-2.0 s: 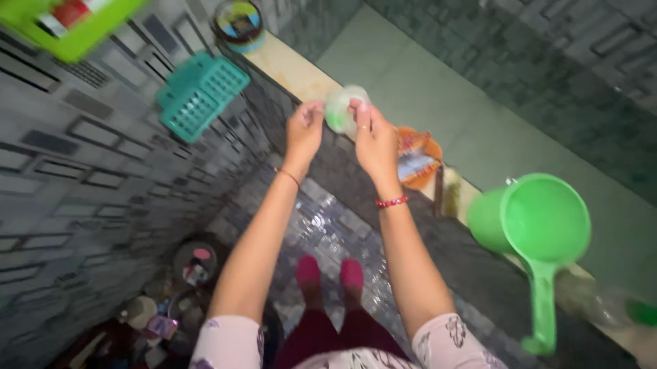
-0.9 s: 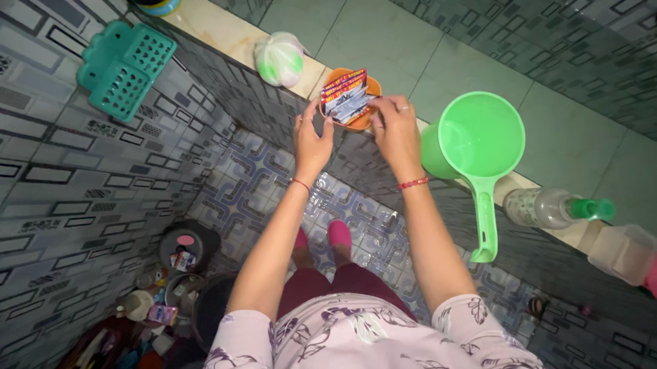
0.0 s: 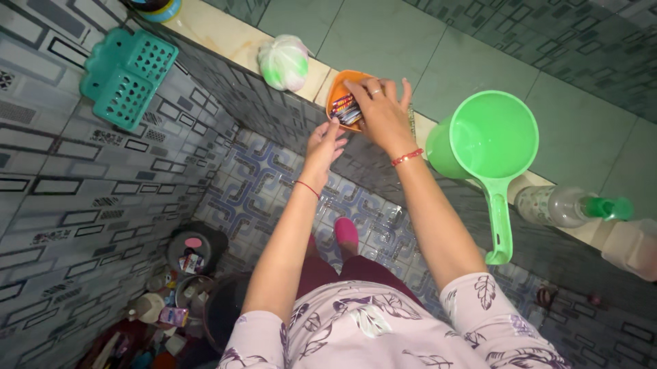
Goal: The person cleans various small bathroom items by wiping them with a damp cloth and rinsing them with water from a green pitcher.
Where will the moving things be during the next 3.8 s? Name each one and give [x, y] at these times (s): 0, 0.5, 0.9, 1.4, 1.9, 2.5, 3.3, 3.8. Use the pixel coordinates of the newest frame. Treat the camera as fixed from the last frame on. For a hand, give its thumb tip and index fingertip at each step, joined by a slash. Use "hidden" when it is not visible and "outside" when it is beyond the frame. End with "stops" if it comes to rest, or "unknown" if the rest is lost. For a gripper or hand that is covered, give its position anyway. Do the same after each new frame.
orange square plastic dish: [350, 99] [346, 101] [342, 114] [325, 128] [324, 135] [310, 136] [315, 137] [320, 138]
stack of blue and white sachets: [348, 113] [347, 109] [337, 120] [322, 136] [327, 131] [368, 109] [362, 104] [374, 103]
ZINC sachet with red stripe: [341, 103] [341, 103] [341, 101] [326, 116] [324, 119] [305, 125] [310, 125] [314, 129]
left hand: [335, 120]/[338, 124] [329, 120]/[335, 122] [319, 127]/[320, 125] [302, 140]/[302, 139] [299, 145]/[302, 146] [284, 150]/[285, 149] [288, 149]/[290, 148] [299, 148]/[297, 144]
right hand: [361, 120]/[349, 83] [362, 122]/[354, 91] [350, 131]/[343, 117] [337, 146]/[333, 128] [338, 137]/[341, 121] [367, 110]/[371, 101] [367, 108]/[374, 94] [330, 131]/[325, 111]

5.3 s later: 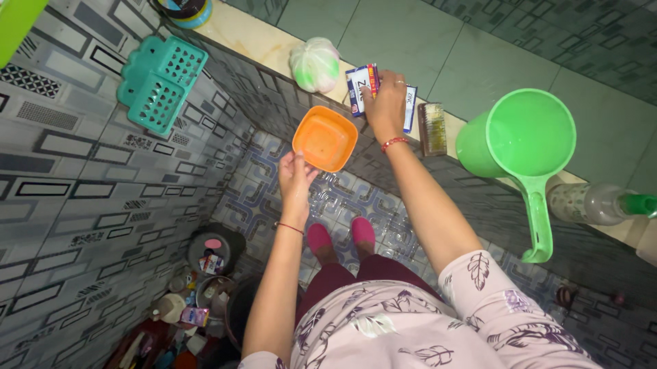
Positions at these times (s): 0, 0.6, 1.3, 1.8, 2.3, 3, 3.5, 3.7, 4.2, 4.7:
orange square plastic dish: [325, 138] [342, 138] [434, 154] [430, 133] [425, 119] [424, 108] [401, 107] [395, 106] [387, 113] [377, 125]
green long-handled water pitcher: [521, 134] [521, 134] [521, 134] [511, 110] [493, 95] [462, 93] [465, 61] [473, 43] [450, 54] [435, 65]
left hand: [298, 154]/[299, 151] [310, 152]/[316, 149] [403, 158]/[404, 149] [403, 143]/[397, 134] [401, 129]/[392, 122] [400, 120]/[392, 112] [376, 122]/[372, 117] [371, 121]/[365, 115] [362, 129]/[360, 114] [353, 143]/[349, 124]
right hand: [364, 91]/[380, 74] [387, 102]/[389, 97] [559, 179]/[574, 186] [531, 163]/[512, 174] [492, 124]/[509, 128] [479, 121]/[477, 120] [482, 100]/[480, 102] [493, 105]/[489, 103] [474, 132]/[479, 121] [460, 149]/[469, 135]

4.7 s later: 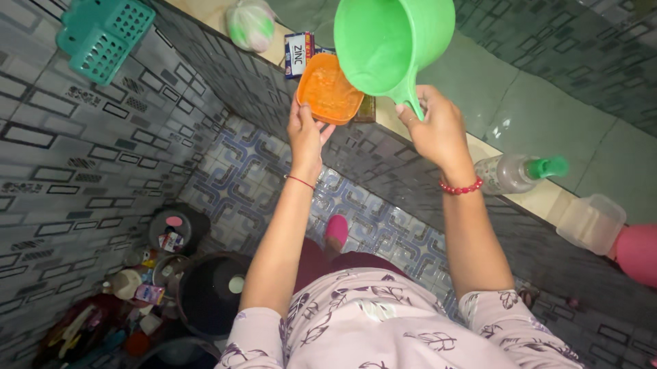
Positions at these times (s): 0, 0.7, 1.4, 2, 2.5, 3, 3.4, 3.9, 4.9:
white and green bath pouf: [250, 25] [250, 25] [250, 25] [250, 25] [248, 5] [209, 25] [170, 95] [180, 108] [178, 111]
orange square plastic dish: [331, 89] [340, 105] [338, 117] [299, 113] [223, 107] [209, 105] [192, 117] [207, 95] [200, 93]
green long-handled water pitcher: [391, 39] [407, 60] [455, 97] [470, 79] stops
left hand: [306, 104]/[305, 88] [317, 117]/[318, 102] [315, 130]/[311, 117] [276, 127]/[271, 116] [198, 125]/[196, 110] [189, 126]/[185, 108] [181, 130]/[178, 115] [182, 121]/[184, 104] [166, 117]/[176, 102]
right hand: [399, 107]/[409, 96] [414, 130]/[416, 123] [460, 151]/[453, 160] [373, 70]/[381, 52] [246, 36]/outside [231, 40]/[216, 4] [197, 123]/[161, 99] [190, 120]/[179, 90] [187, 122]/[173, 98]

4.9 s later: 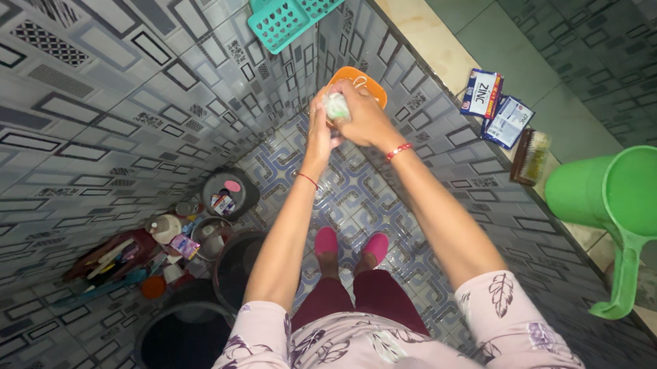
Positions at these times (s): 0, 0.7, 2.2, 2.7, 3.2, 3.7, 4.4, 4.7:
white and green bath pouf: [338, 107] [341, 110] [347, 102] [331, 131] [330, 122] [335, 138] [337, 131] [348, 134]
orange square plastic dish: [357, 94] [341, 109] [363, 106] [349, 106] [346, 110] [347, 113] [353, 119] [345, 127]
left hand: [318, 104]/[328, 91] [313, 110]/[323, 98] [324, 109]/[338, 96] [313, 105]/[323, 92] [309, 106]/[323, 100] [312, 104]/[323, 100] [326, 119]/[328, 114] [324, 118]/[327, 106]
right hand: [336, 118]/[336, 91] [346, 124]/[345, 98] [345, 107]/[351, 90] [330, 155]/[319, 121] [338, 156]/[332, 141] [342, 155]/[320, 112] [333, 161]/[337, 149] [349, 155]/[337, 127]

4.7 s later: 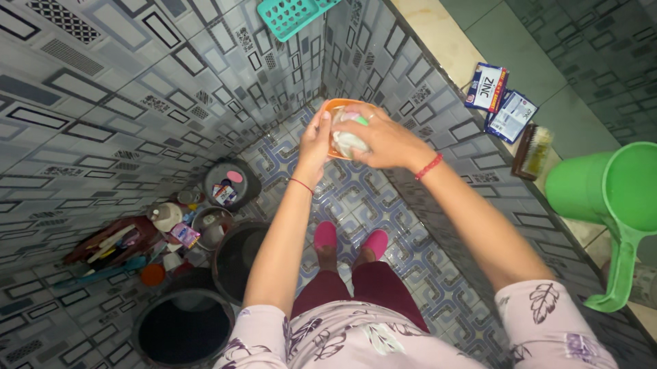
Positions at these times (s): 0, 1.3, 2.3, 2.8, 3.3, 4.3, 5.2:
white and green bath pouf: [350, 131] [341, 137] [348, 118] [343, 135] [355, 140] [425, 117] [398, 153]
orange square plastic dish: [347, 125] [349, 114] [350, 117] [353, 116] [361, 118] [391, 116] [403, 110]
left hand: [326, 116]/[329, 104] [327, 92]/[338, 90] [325, 102]/[338, 105] [327, 91]/[329, 90] [336, 97]/[347, 102] [393, 102]/[378, 95] [410, 96]/[384, 87]
right hand: [350, 153]/[339, 125] [347, 160]/[334, 137] [349, 134]/[343, 104] [340, 158]/[330, 130] [367, 161]/[354, 133] [419, 115]/[429, 106] [393, 163]/[395, 141]

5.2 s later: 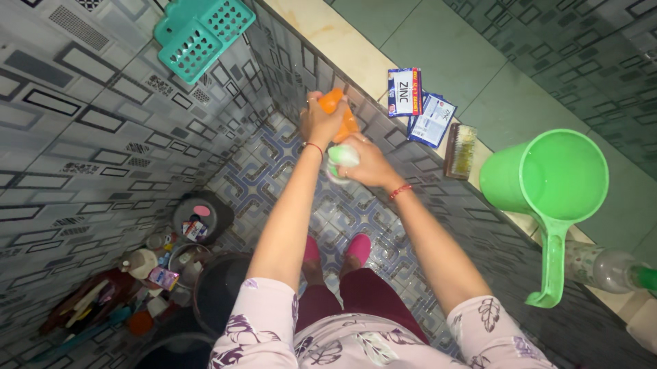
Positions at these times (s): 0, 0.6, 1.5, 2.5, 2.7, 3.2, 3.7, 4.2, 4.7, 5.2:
white and green bath pouf: [343, 161] [362, 154] [301, 148] [303, 141] [309, 136] [306, 143] [331, 136] [325, 139] [325, 132] [303, 153]
orange square plastic dish: [340, 117] [330, 127] hidden [292, 166] [292, 163] [289, 170] [289, 166] [302, 160] [300, 163] hidden
left hand: [344, 102]/[319, 97] [314, 92]/[320, 107] [264, 124]/[282, 144] [256, 138]/[268, 163] [254, 135]/[265, 164] [255, 136]/[266, 167] [243, 142]/[253, 173] [284, 123]/[290, 150] [273, 132]/[279, 164] [277, 130]/[288, 156]
right hand: [340, 171]/[338, 149] [367, 154]/[355, 138] [289, 159]/[294, 131] [298, 149]/[299, 124] [303, 140]/[306, 120] [299, 151]/[305, 127] [323, 139]/[319, 121] [310, 139]/[318, 114] [314, 132]/[323, 108] [291, 162]/[303, 134]

